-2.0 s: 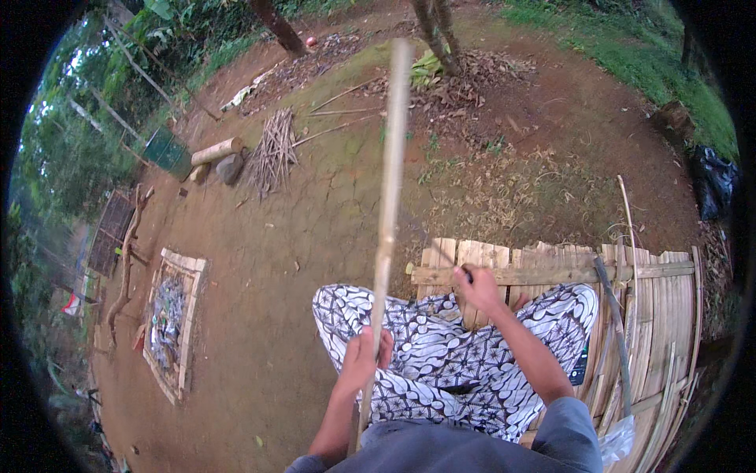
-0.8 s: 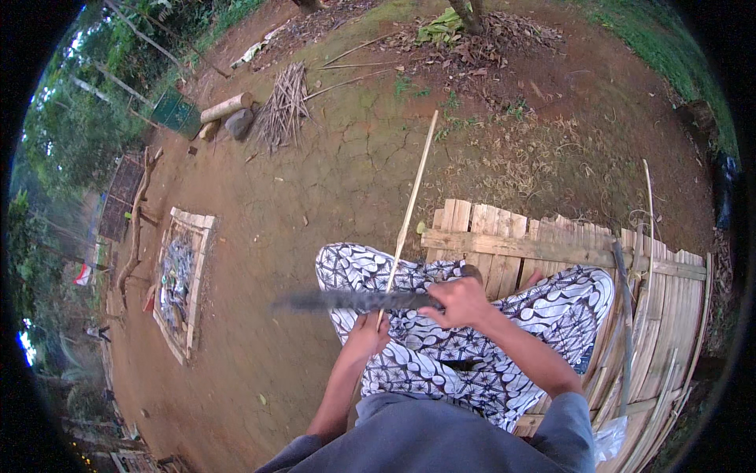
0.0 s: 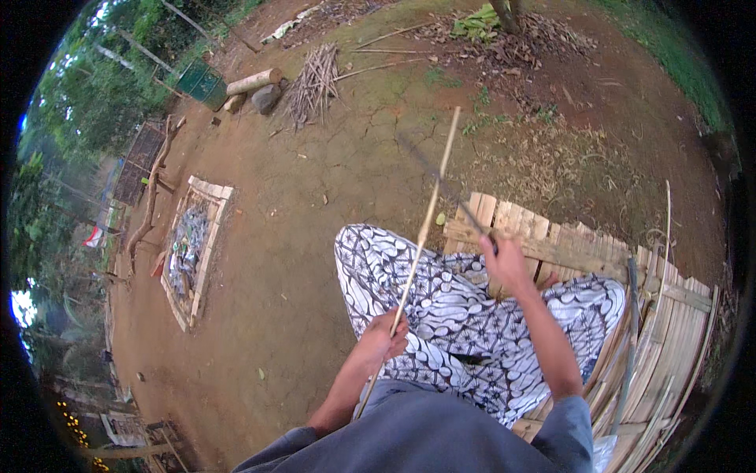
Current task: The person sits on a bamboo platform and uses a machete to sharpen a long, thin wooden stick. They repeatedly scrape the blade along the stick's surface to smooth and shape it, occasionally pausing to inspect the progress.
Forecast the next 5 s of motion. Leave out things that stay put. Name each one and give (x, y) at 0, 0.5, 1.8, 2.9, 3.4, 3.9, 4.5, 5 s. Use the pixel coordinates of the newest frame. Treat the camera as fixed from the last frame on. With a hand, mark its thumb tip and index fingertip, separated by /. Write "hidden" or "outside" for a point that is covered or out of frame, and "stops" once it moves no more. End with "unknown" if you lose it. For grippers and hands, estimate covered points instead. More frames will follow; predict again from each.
machete with dark blade: (451, 195) (405, 255) (465, 218) (426, 188) (447, 174) (469, 158) (505, 151) (438, 217)
long thin bamboo strip: (412, 270) (407, 280) (399, 279) (382, 277) (383, 269) (414, 268) (410, 271) (439, 237)
left hand: (396, 304)/(398, 327) (402, 295)/(410, 311) (392, 296)/(401, 309) (382, 300)/(393, 323) (367, 320)/(375, 344) (387, 319)/(392, 337) (375, 349)/(375, 362) (416, 278)/(419, 303)
right hand: (475, 241)/(487, 248) (456, 285)/(468, 279) (465, 241)/(474, 235) (466, 232)/(476, 231) (467, 234)/(477, 236) (486, 214)/(496, 218) (511, 181)/(512, 207) (464, 278)/(464, 280)

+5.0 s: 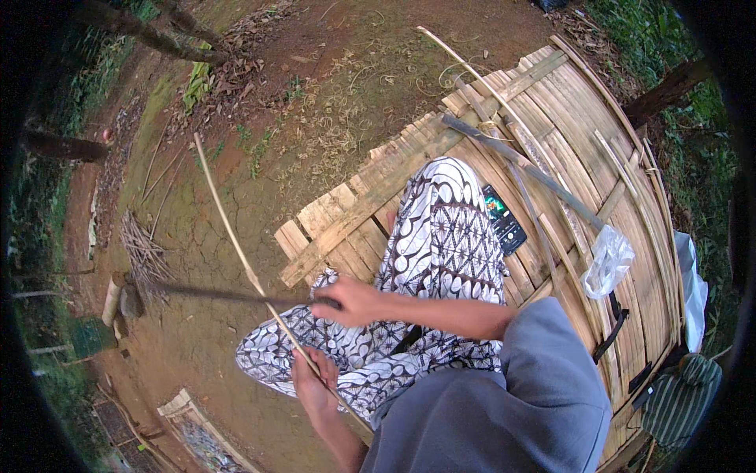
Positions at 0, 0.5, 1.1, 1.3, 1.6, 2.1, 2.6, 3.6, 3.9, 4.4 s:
machete with dark blade: (254, 298) (303, 383) (259, 236) (286, 363) (276, 180) (280, 316) (265, 223) (314, 359) stops
long thin bamboo strip: (270, 307) (290, 303) (299, 323) (290, 324) (301, 340) (292, 324) (244, 336) (297, 283) stops
left hand: (290, 349)/(313, 360) (315, 362)/(336, 367) (323, 391)/(347, 404) (311, 384)/(334, 398) (321, 396)/(342, 409) (313, 388)/(334, 403) (268, 383)/(300, 392) (329, 341)/(346, 346) stops
right hand: (315, 313)/(326, 306) (348, 368)/(355, 341) (316, 267)/(339, 264) (329, 340)/(339, 315) (315, 201)/(344, 197) (319, 280)/(336, 256) (316, 239)/(337, 237) (449, 280)/(448, 266) (513, 198)/(515, 198) (498, 218)/(511, 205)

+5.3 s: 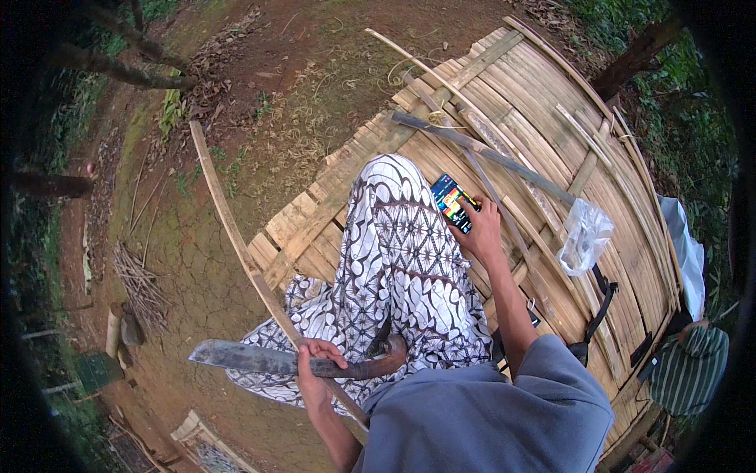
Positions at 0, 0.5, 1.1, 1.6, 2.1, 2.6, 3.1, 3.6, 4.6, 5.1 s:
machete with dark blade: (291, 364) (290, 361) (288, 354) (306, 298) (343, 185) (361, 163) (363, 184) (315, 332) (325, 293) (315, 303)
long thin bamboo strip: (267, 296) (268, 293) (257, 293) (282, 279) (317, 294) (322, 284) (271, 293) (318, 262) (334, 282) (329, 271)
left hand: (298, 346)/(316, 347) (298, 343)/(316, 344) (291, 344)/(310, 348) (330, 379)/(333, 384) (353, 383)/(349, 392) (335, 385)/(351, 398) (297, 354)/(315, 329) (337, 346)/(348, 352) (333, 364)/(341, 368) (327, 349)/(338, 353)
right hand: (454, 228)/(463, 201) (461, 221)/(475, 199) (360, 382)/(355, 359) (371, 300)/(395, 277) (396, 230)/(419, 223) (419, 195)/(442, 199) (415, 239)/(431, 239) (368, 323)/(390, 296) (372, 292)/(398, 272) (362, 310)/(385, 282)

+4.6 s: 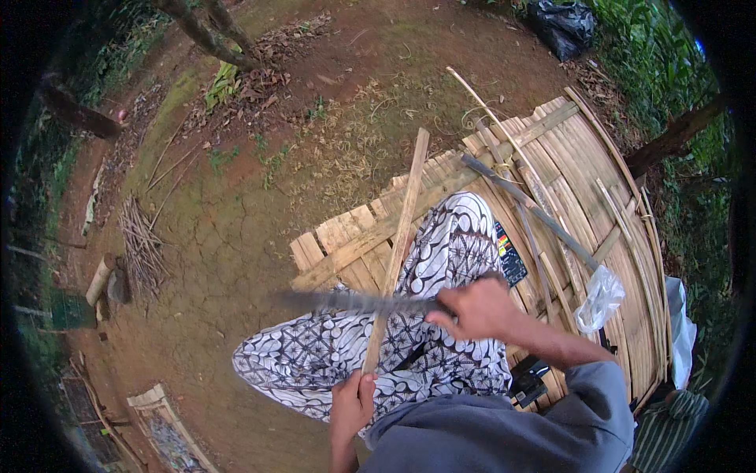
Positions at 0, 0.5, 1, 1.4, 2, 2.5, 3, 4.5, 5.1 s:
machete with dark blade: (384, 304) (372, 312) (352, 308) (371, 200) (346, 272) (320, 360) (335, 236) (328, 174) (316, 249)
long thin bamboo strip: (387, 296) (387, 283) (361, 276) (359, 294) (346, 318) (333, 305) (336, 314) (305, 321) (100, 310)
left hand: (370, 376)/(374, 381) (366, 360)/(373, 366) (350, 362)/(359, 368) (351, 371)/(359, 374) (347, 376)/(347, 372) (337, 369)/(342, 368) (335, 382)/(356, 392) (318, 387)/(336, 403) (222, 389)/(225, 393)
right hand: (436, 310)/(456, 297) (424, 326)/(445, 304) (411, 328)/(435, 307) (426, 251)/(452, 249) (396, 292)/(416, 281) (368, 363)/(387, 343) (387, 268)/(410, 261) (373, 222)/(396, 218) (369, 277)/(394, 272)

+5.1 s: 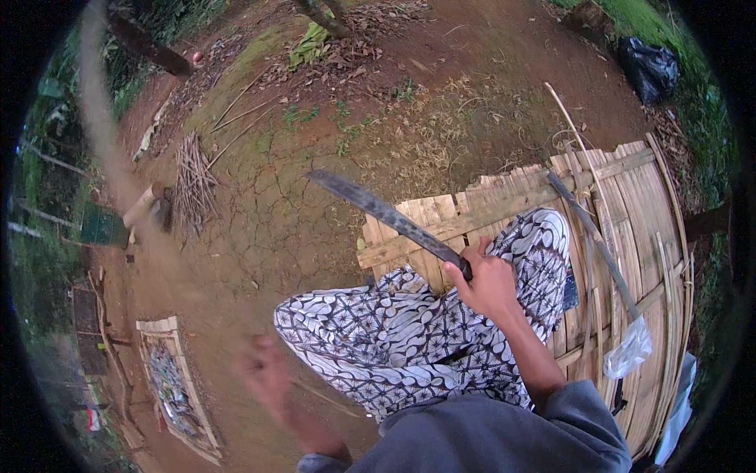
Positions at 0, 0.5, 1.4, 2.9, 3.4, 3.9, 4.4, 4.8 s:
machete with dark blade: (402, 225) (402, 231) (493, 210) (412, 329) (420, 261) (361, 355) (366, 372) (388, 284)
long thin bamboo strip: (148, 231) (181, 371) (431, 296) (395, 215) (360, 223) (345, 216) (374, 204) (358, 210)
left hand: (262, 342)/(263, 347) (108, 416)/(143, 408) (385, 362)/(426, 354) (370, 344)/(383, 359) (354, 358)/(369, 376) (343, 348)/(356, 351) (357, 346)/(370, 352) (349, 349)/(361, 368)
right hand: (448, 266)/(469, 267) (445, 269)/(465, 270) (453, 263)/(451, 256) (456, 342)/(479, 324) (462, 302)/(481, 290) (408, 368)/(425, 347) (411, 383)/(429, 358) (436, 330)/(455, 317)

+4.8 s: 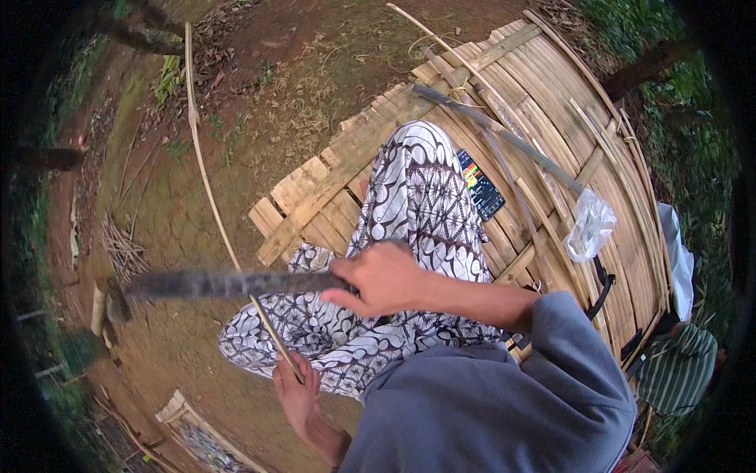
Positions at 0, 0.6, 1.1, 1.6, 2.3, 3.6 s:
machete with dark blade: (262, 283) (246, 301) (289, 356) (287, 350) (296, 330) (300, 312)
long thin bamboo strip: (220, 225) (214, 225) (231, 218) (228, 217) (266, 204) (262, 200)
left hand: (277, 354)/(297, 366) (277, 350)/(293, 353) (295, 353)/(288, 344) (282, 348)/(291, 346) (303, 333)/(312, 344) (296, 325)/(320, 338)
right hand: (328, 306)/(351, 281) (321, 319)/(340, 298) (338, 349)/(352, 318) (339, 347)/(353, 319) (361, 359)/(367, 332) (350, 317)/(371, 288)

